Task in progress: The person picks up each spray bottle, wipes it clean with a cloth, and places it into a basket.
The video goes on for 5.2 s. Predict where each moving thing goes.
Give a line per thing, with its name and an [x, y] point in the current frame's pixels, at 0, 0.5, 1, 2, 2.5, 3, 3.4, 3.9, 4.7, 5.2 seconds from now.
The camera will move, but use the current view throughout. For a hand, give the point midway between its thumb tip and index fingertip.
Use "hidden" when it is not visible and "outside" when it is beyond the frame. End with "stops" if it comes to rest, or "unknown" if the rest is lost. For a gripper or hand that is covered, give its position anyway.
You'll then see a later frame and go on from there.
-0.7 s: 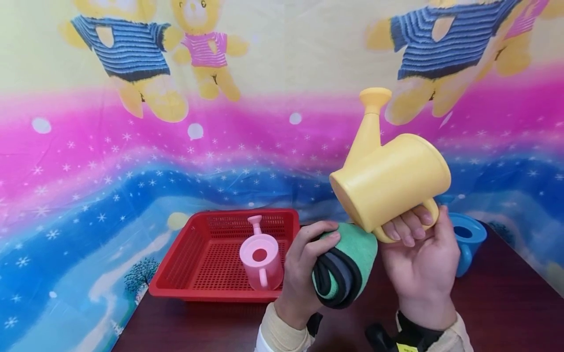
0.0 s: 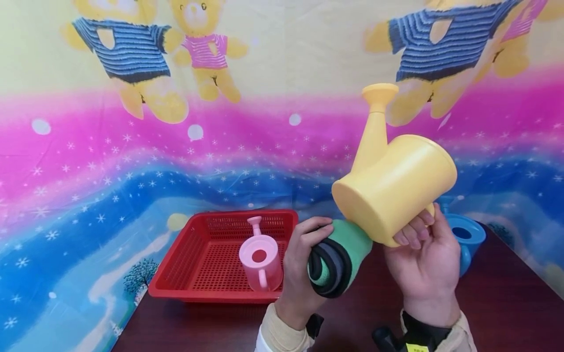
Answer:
yellow watering can: [394, 188] [381, 196] [371, 196] [403, 208] [409, 219] [398, 254] [386, 264] [374, 272] [386, 240] [393, 221]
rolled green cloth: [338, 257] [307, 239] [313, 246] [316, 246] [322, 250] [320, 245] [313, 250] [302, 250] [315, 252] [313, 248]
left hand: [344, 246] [314, 224] [320, 232] [329, 234] [332, 240] [335, 244] [322, 244] [314, 239] [326, 249] [324, 242]
right hand: [439, 213] [427, 211] [421, 209] [446, 213] [454, 214] [435, 225] [415, 231] [410, 238] unknown

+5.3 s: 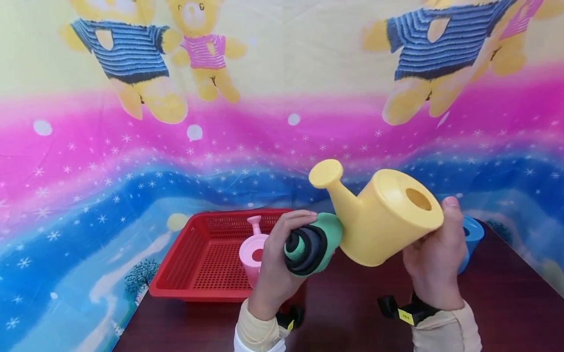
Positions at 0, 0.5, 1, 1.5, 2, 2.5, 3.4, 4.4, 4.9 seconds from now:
yellow watering can: [389, 217] [363, 208] [353, 206] [348, 201] [352, 195] [352, 205] [369, 189] [388, 183] [386, 189]
rolled green cloth: [313, 244] [316, 239] [325, 244] [340, 249] [346, 253] [336, 246] [334, 245] [338, 252] [325, 242]
left hand: [324, 238] [325, 231] [334, 234] [349, 241] [354, 245] [343, 236] [343, 235] [347, 243] [333, 232]
right hand: [447, 218] [405, 222] [384, 220] [374, 221] [381, 216] [373, 224] [409, 211] [436, 212] [431, 210]

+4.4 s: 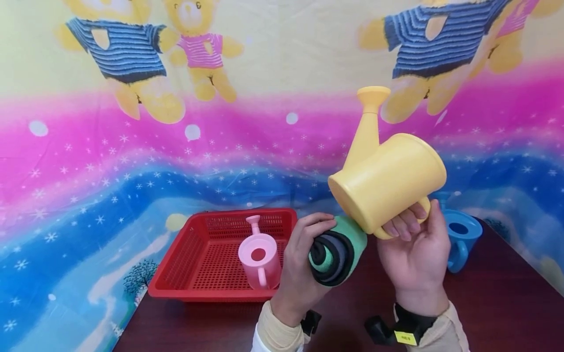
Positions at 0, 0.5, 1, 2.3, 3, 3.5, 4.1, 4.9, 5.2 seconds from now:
yellow watering can: [387, 182] [384, 188] [372, 194] [387, 186] [406, 207] [396, 242] [371, 278] [365, 294] [356, 248]
rolled green cloth: [337, 250] [324, 241] [305, 234] [343, 251] [329, 248] [312, 245] [295, 240] [303, 247] [263, 243]
left hand: [346, 242] [332, 231] [312, 222] [352, 242] [341, 239] [327, 232] [311, 231] [318, 236] [282, 225]
right hand: [434, 210] [429, 208] [419, 208] [431, 207] [425, 200] [426, 227] [396, 226] [387, 243] [397, 217]

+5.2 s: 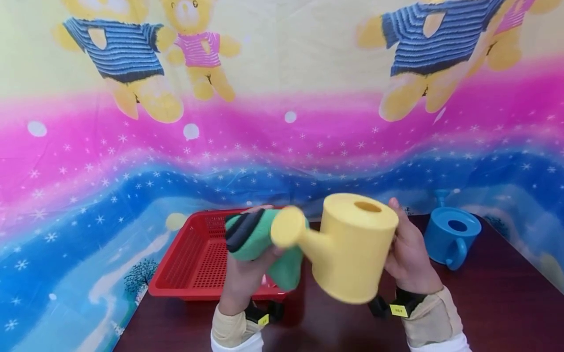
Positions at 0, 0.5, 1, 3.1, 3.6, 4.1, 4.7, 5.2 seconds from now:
yellow watering can: [354, 246] [320, 201] [214, 223] [221, 253] stops
rolled green cloth: [262, 242] [174, 234] [110, 258] [123, 260] [123, 258] [123, 257] [174, 238] [201, 233]
blue watering can: [452, 236] [452, 236] [452, 236] [452, 236] [452, 236] [446, 226] [451, 225] [451, 202]
left hand: [280, 224] [181, 216] [125, 236] [137, 241] unknown
right hand: [396, 215] [356, 213] [251, 234] [315, 226] [456, 217] [449, 238] [473, 232] [485, 221]

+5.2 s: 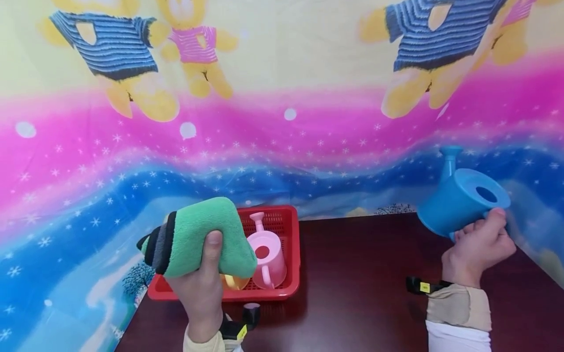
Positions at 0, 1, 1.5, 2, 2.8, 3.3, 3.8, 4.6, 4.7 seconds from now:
rolled green cloth: [197, 239] [254, 236] [264, 237] [272, 235] [278, 235] [282, 236] [291, 238] [309, 245] [308, 244]
blue watering can: [462, 205] [401, 196] [380, 204] [359, 213] [336, 224] [338, 226] [346, 221] [370, 206] [368, 206]
left hand: [213, 222] [263, 220] [272, 222] [279, 221] [286, 221] [293, 223] [302, 226] [319, 234] [318, 232]
right hand: [490, 220] [443, 212] [428, 212] [407, 217] [384, 226] [386, 226] [395, 226] [417, 219] [414, 220]

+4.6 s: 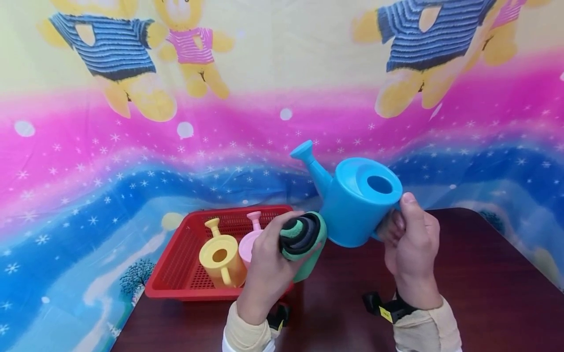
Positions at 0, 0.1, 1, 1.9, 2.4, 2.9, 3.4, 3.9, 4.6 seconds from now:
rolled green cloth: [303, 242] [302, 241] [299, 238] [293, 234] [304, 240] [307, 242] [295, 236] [297, 236] [312, 241]
blue watering can: [360, 201] [358, 202] [339, 208] [333, 209] [345, 197] [344, 196] [329, 204] [330, 204] [343, 191]
left hand: [313, 231] [312, 229] [307, 226] [301, 221] [313, 228] [317, 230] [303, 222] [304, 222] [322, 227]
right hand: [408, 215] [405, 216] [378, 219] [369, 223] [377, 225] [374, 223] [358, 222] [362, 220] [370, 219]

